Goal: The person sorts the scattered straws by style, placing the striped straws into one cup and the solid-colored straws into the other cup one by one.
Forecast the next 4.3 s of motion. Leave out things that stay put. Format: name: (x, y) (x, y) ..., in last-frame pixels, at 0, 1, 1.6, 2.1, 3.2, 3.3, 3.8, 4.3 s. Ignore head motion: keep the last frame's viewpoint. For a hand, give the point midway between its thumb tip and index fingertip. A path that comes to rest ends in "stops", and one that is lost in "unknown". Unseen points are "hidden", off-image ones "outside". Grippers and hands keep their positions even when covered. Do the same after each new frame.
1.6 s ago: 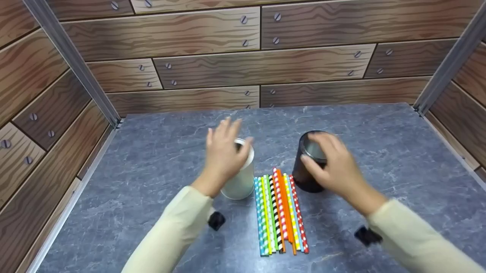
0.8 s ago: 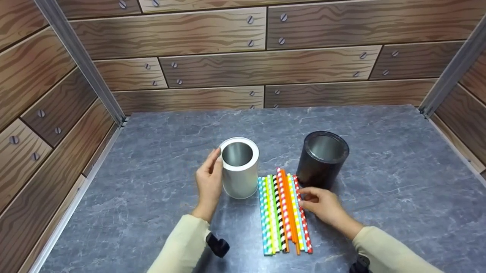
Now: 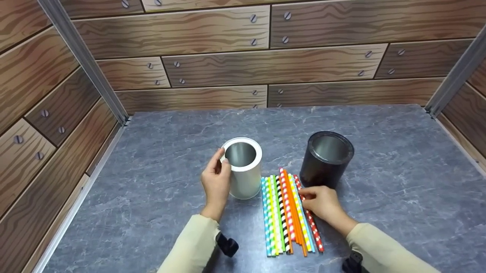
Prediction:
red straw with white dots: (308, 213) (302, 201) (287, 162) (277, 126) (243, 139) (241, 139) (238, 146) (241, 146)
right hand: (307, 199) (302, 187) (291, 150) (285, 120) (252, 147) (251, 148) (248, 147) (262, 144)

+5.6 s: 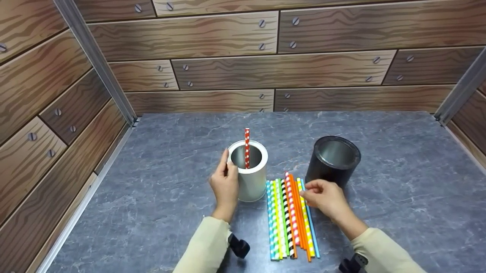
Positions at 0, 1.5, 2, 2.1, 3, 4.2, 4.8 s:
yellow and white striped straw: (306, 218) (304, 215) (303, 207) (302, 205) (297, 168) (270, 118) (253, 134)
right hand: (308, 192) (305, 202) (303, 193) (302, 190) (298, 154) (274, 114) (258, 133)

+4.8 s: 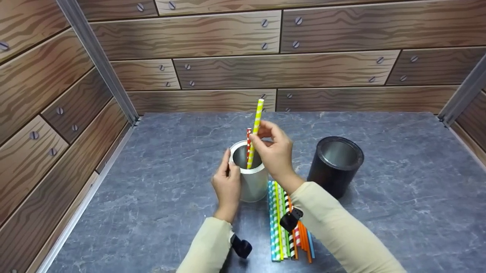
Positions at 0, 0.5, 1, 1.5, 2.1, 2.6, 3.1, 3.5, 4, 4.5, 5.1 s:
yellow and white striped straw: (255, 134) (254, 139) (250, 148) stops
pink and white striped straw: (297, 237) (297, 237) (297, 237) (297, 237) (297, 237) (297, 237) (297, 237) (292, 206) (294, 205) (294, 201) (292, 190)
right hand: (260, 133) (258, 142) (268, 141) (284, 149) (291, 175) (296, 194) (298, 199) (295, 201) (296, 200) (295, 195) (294, 184)

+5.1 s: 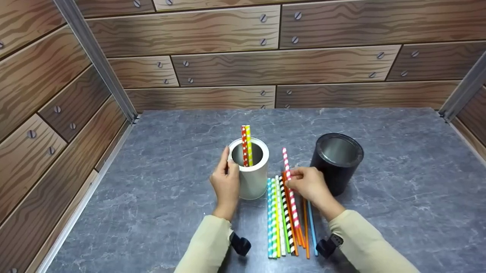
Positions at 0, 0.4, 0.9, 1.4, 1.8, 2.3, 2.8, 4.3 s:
pink and white striped straw: (291, 187) (289, 174) (290, 149) (283, 128) (285, 115) (271, 128) (265, 136) (248, 146)
right hand: (294, 181) (293, 168) (293, 145) (287, 127) (288, 118) (275, 134) (270, 144) (287, 171)

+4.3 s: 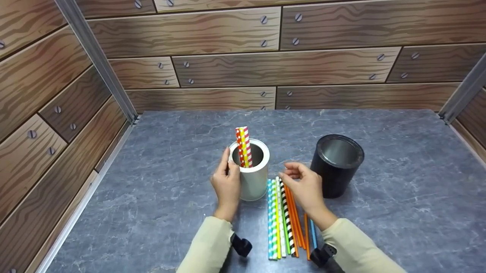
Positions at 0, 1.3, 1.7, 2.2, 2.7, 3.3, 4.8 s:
black and white striped straw: (287, 216) (287, 216) (285, 216) (288, 217) (290, 214) (289, 211) (291, 163)
right hand: (288, 172) (288, 198) (289, 203) (289, 203) (291, 202) (291, 197) (299, 149)

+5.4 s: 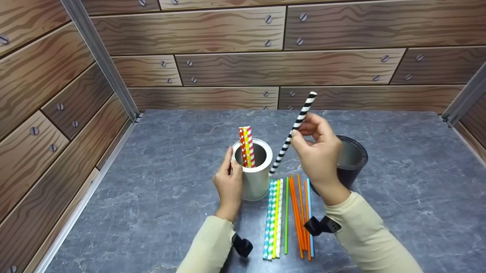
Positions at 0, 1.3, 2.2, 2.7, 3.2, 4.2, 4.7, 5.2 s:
black and white striped straw: (292, 133) (268, 144) (249, 146) stops
right hand: (302, 129) (276, 149) (287, 174) (286, 193) (284, 199) (289, 202) stops

